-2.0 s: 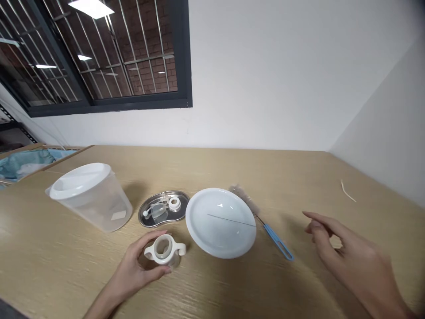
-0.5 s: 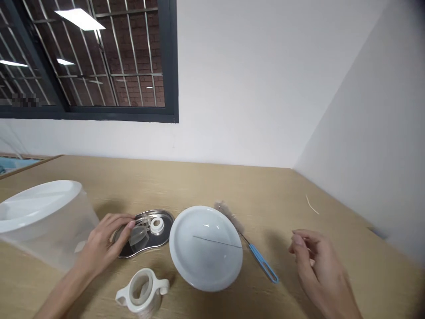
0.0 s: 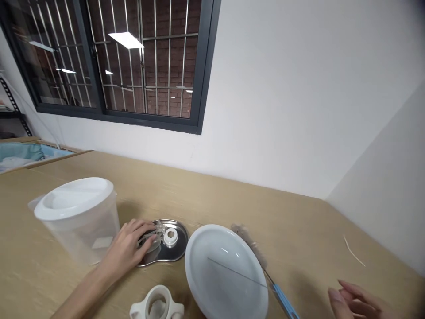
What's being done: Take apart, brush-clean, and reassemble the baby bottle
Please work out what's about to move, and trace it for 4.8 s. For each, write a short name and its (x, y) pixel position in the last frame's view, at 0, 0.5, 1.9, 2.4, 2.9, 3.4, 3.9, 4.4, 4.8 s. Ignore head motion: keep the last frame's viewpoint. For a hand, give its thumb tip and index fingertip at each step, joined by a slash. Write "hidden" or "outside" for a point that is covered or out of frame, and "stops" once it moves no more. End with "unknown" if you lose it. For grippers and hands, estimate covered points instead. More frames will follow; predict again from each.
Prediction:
weighted straw with round valve disc: hidden hidden (140, 226) (145, 247) (163, 282) (162, 299) (159, 306) stops
left hand: (152, 237)/(155, 230) (162, 231)/(165, 226) (141, 227)/(135, 215) (135, 248)/(129, 227) (146, 280)/(142, 259) (148, 302)/(150, 276) (149, 318)/(156, 285) (152, 315)/(160, 291) (155, 314)/(162, 290)

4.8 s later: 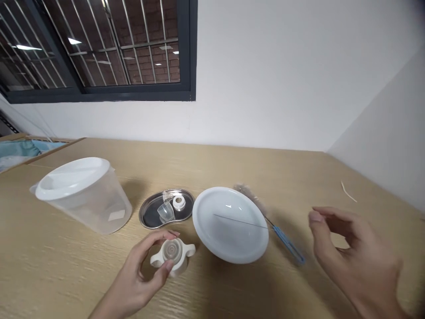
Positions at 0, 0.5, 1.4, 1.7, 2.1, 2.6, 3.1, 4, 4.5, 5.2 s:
white screw collar ring: (179, 202) (179, 202) (161, 191) (151, 191) (131, 192) (136, 197) (147, 200) (146, 201) (147, 205) (145, 205)
clear silicone nipple: (168, 196) (168, 196) (168, 196) (168, 196) (168, 196) (167, 195) (150, 188) (150, 199) (151, 203) (149, 203)
left hand: (171, 257)/(174, 241) (170, 263)/(174, 241) (152, 216)/(141, 186) (151, 199)/(144, 184) (132, 198)/(124, 184) (135, 202)/(132, 187) (149, 208)/(137, 187) (144, 208)/(137, 192) (143, 210)/(139, 197) (142, 211)/(135, 197)
right hand: (309, 214)/(312, 210) (175, 189)/(174, 187) (157, 188)/(159, 180) (153, 181)/(152, 179) (162, 199)/(160, 193) (163, 197)/(166, 193) (142, 189)/(145, 175) (149, 201)/(149, 197) (141, 205)/(148, 199) (138, 205)/(145, 200)

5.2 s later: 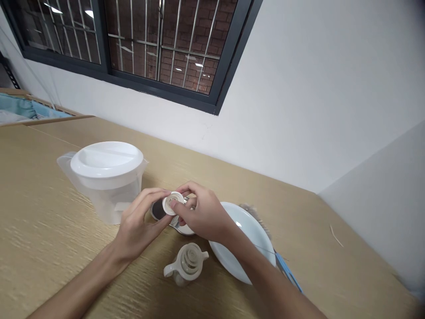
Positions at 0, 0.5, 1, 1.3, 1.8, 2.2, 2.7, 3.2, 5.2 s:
white screw collar ring: (173, 204) (172, 205) (173, 206) (174, 204) (175, 208) (174, 208) (191, 218) (193, 252) (188, 245)
clear silicone nipple: (173, 203) (172, 204) (173, 205) (173, 204) (175, 206) (175, 209) (195, 218) (197, 247) hidden
left hand: (169, 210)/(171, 195) (169, 211)/(170, 197) (169, 210)/(170, 197) (172, 211)/(171, 196) (170, 212)/(172, 200) (176, 219)/(170, 197) (185, 244)/(177, 193) (187, 286)/(197, 222) (190, 283)/(188, 235)
right hand: (171, 203)/(175, 199) (173, 199)/(177, 196) (173, 201)/(178, 198) (177, 201)/(177, 198) (180, 214)/(177, 200) (187, 198)/(180, 200) (195, 221)/(189, 211) (199, 269)/(190, 249) (174, 255)/(196, 267)

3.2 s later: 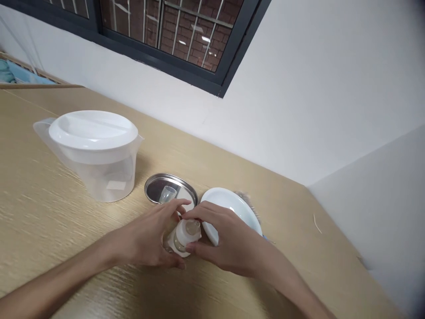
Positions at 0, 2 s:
left hand: (178, 262)/(192, 204) (181, 259)/(182, 216)
right hand: (191, 248)/(184, 229) (167, 234)/(188, 246)

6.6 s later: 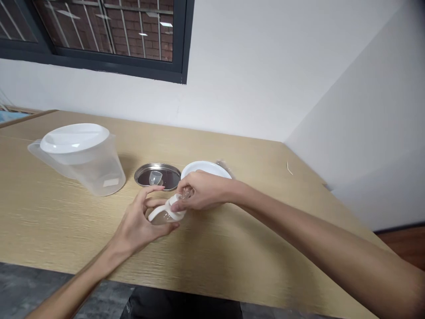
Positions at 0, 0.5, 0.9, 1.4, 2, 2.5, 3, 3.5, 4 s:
clear baby bottle with white handles: (163, 216) (158, 215) (157, 217) (166, 231) (164, 233) (164, 236) (170, 243) (172, 231) (167, 234)
white screw collar ring: (177, 205) (183, 208) (186, 206) (188, 219) (185, 226) (185, 232) (189, 230) (193, 232) (189, 224)
clear silicone nipple: (187, 193) (194, 208) (197, 207) (198, 214) (192, 224) hidden hidden hidden hidden
left hand: (176, 222)/(163, 189) (161, 224)/(164, 197) (171, 224)/(158, 195) (179, 237)/(167, 214) (178, 247)/(163, 214) (177, 253)/(162, 219) (173, 250)/(172, 243) (172, 247)/(190, 241) (175, 238)/(182, 222)
right hand: (172, 212)/(184, 205) (181, 177)/(192, 222) (192, 217)/(196, 203) (194, 231)/(183, 209) (195, 227)/(178, 222) (195, 231)/(178, 231) (179, 218)/(189, 241) (188, 207)/(195, 263) (189, 208)/(195, 228)

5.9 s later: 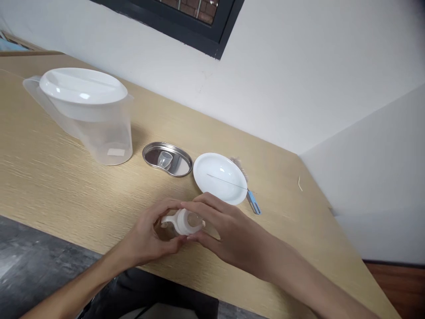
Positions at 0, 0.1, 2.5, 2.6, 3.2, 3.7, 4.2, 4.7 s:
clear baby bottle with white handles: (173, 225) (170, 225) (171, 227) (171, 226) (169, 224) (177, 240) (179, 247) (185, 248)
white screw collar ring: (189, 222) (187, 222) (183, 226) (182, 226) (185, 223) (188, 221) (193, 221) (204, 223)
clear silicone nipple: (195, 220) (192, 219) hidden hidden hidden (193, 210) (199, 209) (209, 210)
left hand: (185, 234)/(187, 207) (181, 233)/(186, 207) (188, 239)/(184, 198) (188, 238)/(182, 196) (186, 243)/(181, 198) (185, 248)/(179, 198) (190, 252)/(180, 199) (200, 244)/(185, 199)
right hand: (193, 232)/(177, 207) (190, 232)/(175, 208) (197, 231)/(171, 230) (198, 234)/(179, 231) (185, 234)/(185, 228) (186, 243)/(180, 214) (199, 244)/(197, 204) (208, 231)/(190, 211)

